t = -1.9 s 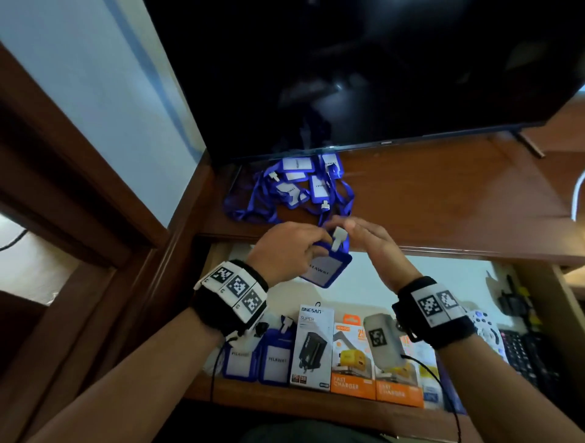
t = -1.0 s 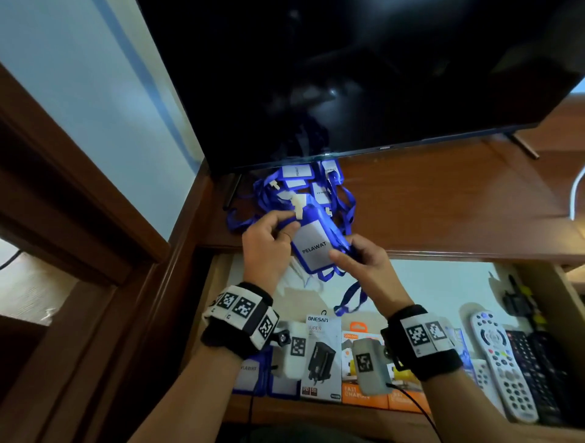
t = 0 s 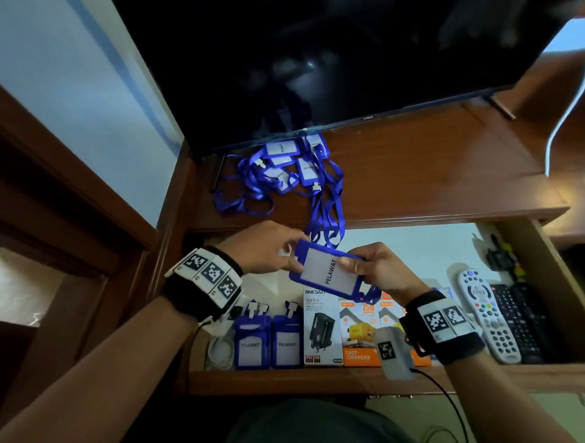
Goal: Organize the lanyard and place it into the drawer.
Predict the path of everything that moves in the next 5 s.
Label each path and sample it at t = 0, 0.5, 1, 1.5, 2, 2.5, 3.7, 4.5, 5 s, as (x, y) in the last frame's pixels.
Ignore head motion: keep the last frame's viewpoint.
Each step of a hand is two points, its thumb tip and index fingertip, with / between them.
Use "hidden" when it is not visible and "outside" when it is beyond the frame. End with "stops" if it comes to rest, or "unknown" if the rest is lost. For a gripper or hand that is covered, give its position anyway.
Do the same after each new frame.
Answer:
blue lanyard with badge holder: (327, 270) (325, 283) (326, 303) (320, 255) (311, 257) (327, 311) (312, 310) (330, 252) (288, 305)
left hand: (302, 271)/(309, 248) (303, 288)/(284, 288) (300, 319)/(298, 307) (297, 266)/(297, 261) (295, 264)/(284, 264) (292, 305)/(298, 301) (287, 296)/(282, 294) (303, 265)/(309, 247) (260, 301)/(256, 299)
right hand: (338, 259)/(350, 276) (333, 268)/(338, 283) (330, 287)/(348, 302) (337, 265)/(345, 293) (304, 282)/(308, 296) (318, 280)/(326, 286) (308, 269)/(315, 282) (313, 264)/(309, 270) (329, 261)/(320, 266)

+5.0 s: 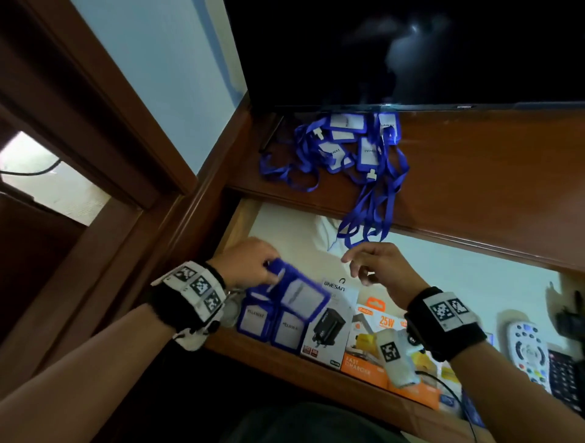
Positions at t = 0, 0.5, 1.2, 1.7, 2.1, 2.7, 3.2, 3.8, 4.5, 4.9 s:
blue lanyard with badge holder: (300, 292) (285, 325) stops
blue lanyard with badge holder: (334, 156) (334, 156) (326, 149) (332, 143) (364, 180) (505, 240) (567, 255) (526, 287) (432, 297) (418, 277)
left hand: (273, 278)/(270, 275) (288, 302)/(283, 296) (295, 301)/(296, 292) (301, 281)/(310, 264) (316, 190)/(312, 159) (328, 165)/(332, 164) (373, 126)/(380, 129) (511, 240)/(492, 265) (423, 267)/(431, 252) (391, 252)/(400, 237)
right hand: (357, 262)/(346, 265) (345, 186)/(340, 189) (328, 166)/(342, 147) (346, 151)/(349, 148) (373, 186)/(382, 197) (519, 246)/(519, 261) (574, 270)/(559, 257) (529, 294)/(525, 278) (461, 253)/(463, 221) (428, 276)/(415, 261)

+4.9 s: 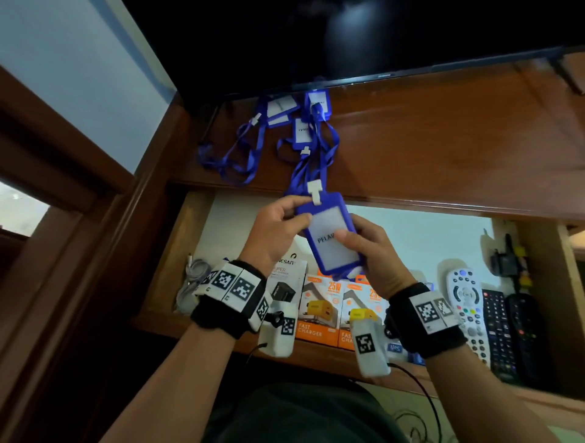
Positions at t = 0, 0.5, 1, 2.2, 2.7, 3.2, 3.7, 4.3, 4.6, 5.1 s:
blue lanyard with badge holder: (330, 235) (343, 238) (340, 271) (285, 190) (271, 268) (261, 259) (243, 200) (235, 237) (238, 287) (254, 249)
left hand: (307, 217)/(314, 202) (315, 232)/(306, 189) (319, 287)/(319, 267) (276, 209)/(266, 208) (252, 267)/(240, 262) (227, 261)/(229, 255) (228, 219)/(221, 216) (226, 243)/(211, 240) (218, 282)/(215, 273) (223, 253)/(225, 251)
right hand: (334, 231)/(326, 221) (346, 235)/(345, 242) (343, 267)/(351, 276) (294, 236)/(290, 255) (273, 222)/(279, 239) (243, 252)/(258, 257) (240, 230)/(239, 253) (225, 248)/(225, 269) (233, 250)/(247, 262) (261, 242)/(254, 248)

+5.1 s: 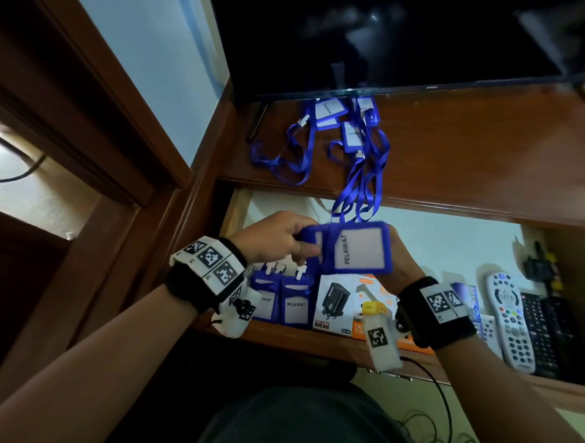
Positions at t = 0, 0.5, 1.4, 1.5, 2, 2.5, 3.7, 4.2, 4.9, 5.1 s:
blue lanyard with badge holder: (350, 248) (367, 202) (284, 266) (276, 279) (263, 300) stops
blue lanyard with badge holder: (353, 135) (353, 135) (353, 135) (353, 135) (352, 135) (353, 137) (377, 224) (399, 231) (393, 259) (377, 270)
left hand: (314, 252)/(319, 250) (337, 214)/(339, 205) (271, 251)/(267, 252) (269, 261)/(264, 260) (265, 278)/(266, 272) (276, 273)/(285, 254) (413, 223)/(397, 197) (410, 198)/(399, 198) (371, 258)/(375, 238) (355, 276)/(355, 273)
right hand: (346, 242)/(353, 247) (347, 223)/(342, 222) (361, 166)/(358, 167) (355, 159)/(355, 159) (345, 158)/(368, 160) (367, 146)/(367, 148) (425, 202)/(431, 203) (422, 224)/(407, 241) (411, 243)/(410, 252) (393, 249)/(391, 258)

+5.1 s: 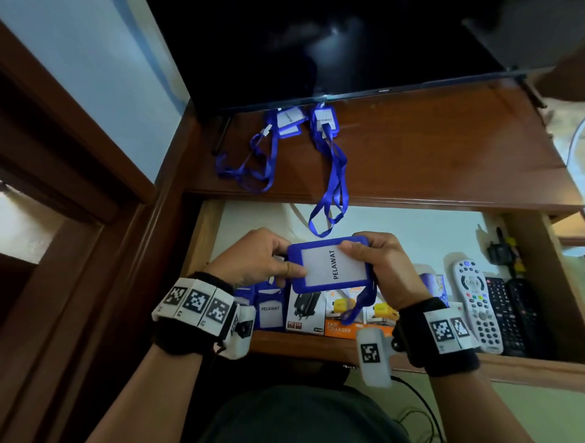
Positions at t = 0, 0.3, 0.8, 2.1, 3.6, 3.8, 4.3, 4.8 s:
blue lanyard with badge holder: (330, 265) (307, 255) (286, 230) (265, 229) (277, 256) (289, 284) (286, 218) (279, 232)
left hand: (306, 273)/(306, 269) (283, 251)/(282, 246) (272, 232)/(263, 238) (251, 236)/(251, 234) (259, 247)/(260, 249) (262, 266)/(264, 265) (260, 223)/(265, 211) (252, 233)/(255, 230)
right hand: (341, 243)/(339, 252) (324, 242)/(317, 256) (304, 264)/(294, 274) (308, 228)/(310, 244) (267, 238)/(272, 247) (277, 245)/(285, 249) (278, 243)/(278, 253) (307, 260)/(293, 258)

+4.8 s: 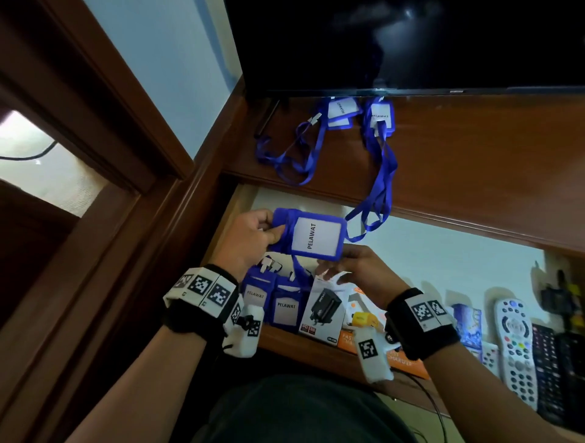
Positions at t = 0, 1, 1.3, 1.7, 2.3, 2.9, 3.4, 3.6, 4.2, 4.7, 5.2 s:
blue lanyard with badge holder: (311, 235) (287, 304) stops
blue lanyard with badge holder: (339, 122) (339, 122) (339, 122) (337, 122) (328, 135) (334, 163) (394, 199) (387, 216) (380, 261) (381, 234) (359, 238)
left hand: (282, 231)/(286, 228) (298, 287)/(286, 280) (299, 289)/(291, 284) (302, 276)/(304, 264) (287, 174)/(288, 163) (276, 168)/(274, 165) (264, 150)/(256, 134) (320, 182)/(319, 176) (385, 238)/(389, 217) (361, 213)/(352, 192) (339, 229)/(342, 189)
right hand: (335, 269)/(320, 263) (347, 191)/(337, 193) (341, 168)/(334, 168) (327, 138)/(334, 127) (324, 146)/(330, 118) (325, 175)/(350, 150) (385, 197)/(395, 193) (392, 216)/(390, 208) (398, 239)/(399, 226) (398, 250)/(386, 247) (384, 251)/(385, 257)

